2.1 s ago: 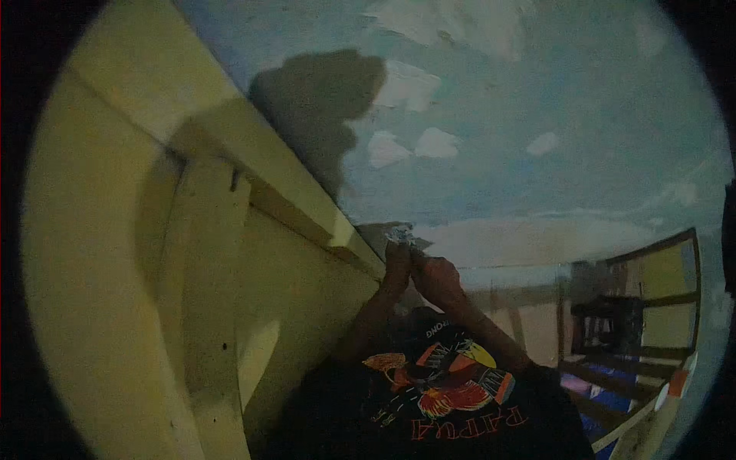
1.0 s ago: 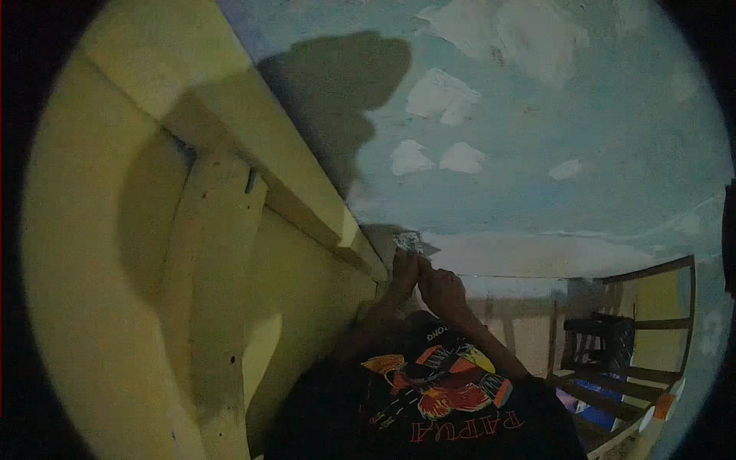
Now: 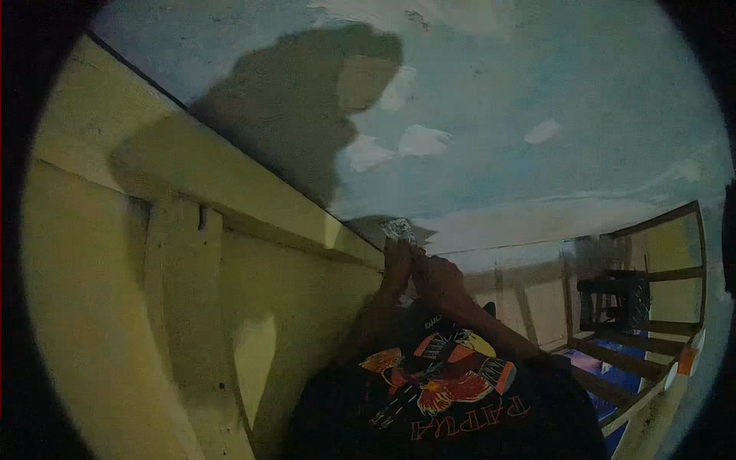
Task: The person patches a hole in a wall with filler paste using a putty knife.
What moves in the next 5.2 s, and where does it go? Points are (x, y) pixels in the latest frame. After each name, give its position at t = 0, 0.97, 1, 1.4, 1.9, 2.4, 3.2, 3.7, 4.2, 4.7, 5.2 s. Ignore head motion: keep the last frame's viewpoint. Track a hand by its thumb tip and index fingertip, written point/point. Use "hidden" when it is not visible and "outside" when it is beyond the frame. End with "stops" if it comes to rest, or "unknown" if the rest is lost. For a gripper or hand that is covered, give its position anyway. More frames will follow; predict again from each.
metal putty knife: (400, 231) (396, 236) (395, 236) (394, 231) (389, 225) (391, 224) (399, 221) (424, 230) (415, 222) (406, 213) (412, 223)
left hand: (408, 242)/(409, 244) (403, 241)/(405, 244) (404, 241)/(405, 244) (397, 242)/(399, 243) (397, 239)/(396, 238) (399, 233)/(393, 233) (404, 232)/(401, 234) (421, 222)/(431, 227) (428, 235)/(423, 234) (417, 224)/(412, 228) (418, 234)/(411, 238)
right hand: (419, 269)/(418, 252) (412, 274)/(412, 251) (413, 274)/(413, 251) (408, 264)/(407, 247) (409, 258)/(410, 241) (405, 261)/(405, 237) (402, 256)/(400, 235) (433, 245)/(435, 229) (425, 249)/(424, 242) (417, 249)/(416, 241) (419, 265)/(416, 239)

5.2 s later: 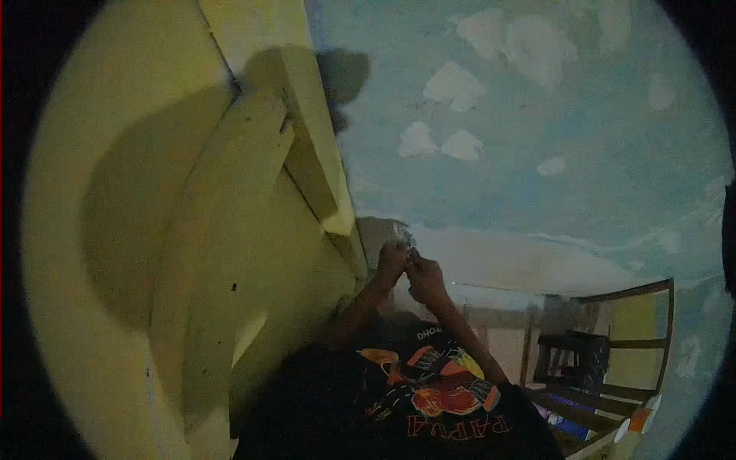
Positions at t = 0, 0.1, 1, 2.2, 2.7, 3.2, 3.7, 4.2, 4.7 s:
right hand: (406, 278)/(408, 255) (408, 274)/(410, 255) (408, 267)/(411, 256) (418, 276)/(420, 266) (417, 277)/(422, 266) (410, 272)/(413, 260) (414, 276)/(418, 272) (408, 277)/(413, 271) (412, 279)/(417, 276)

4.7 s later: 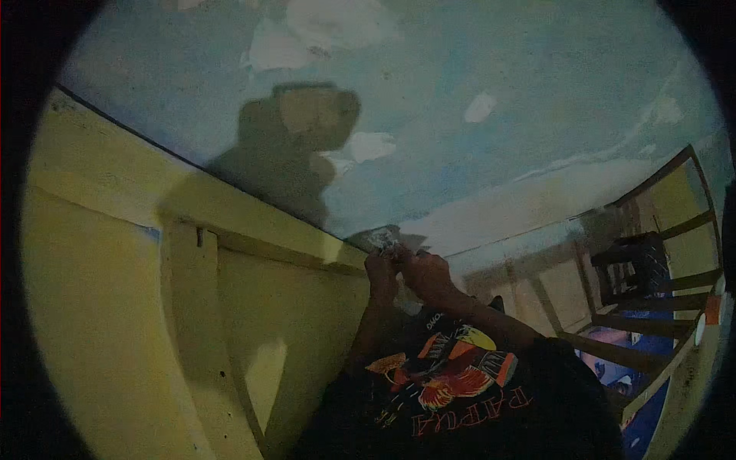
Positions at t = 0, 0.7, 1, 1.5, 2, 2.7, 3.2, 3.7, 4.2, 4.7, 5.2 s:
right hand: (408, 269)/(412, 264) (408, 261)/(405, 248) (408, 264)/(405, 252) (406, 263)/(403, 251) (410, 267)/(410, 255) stops

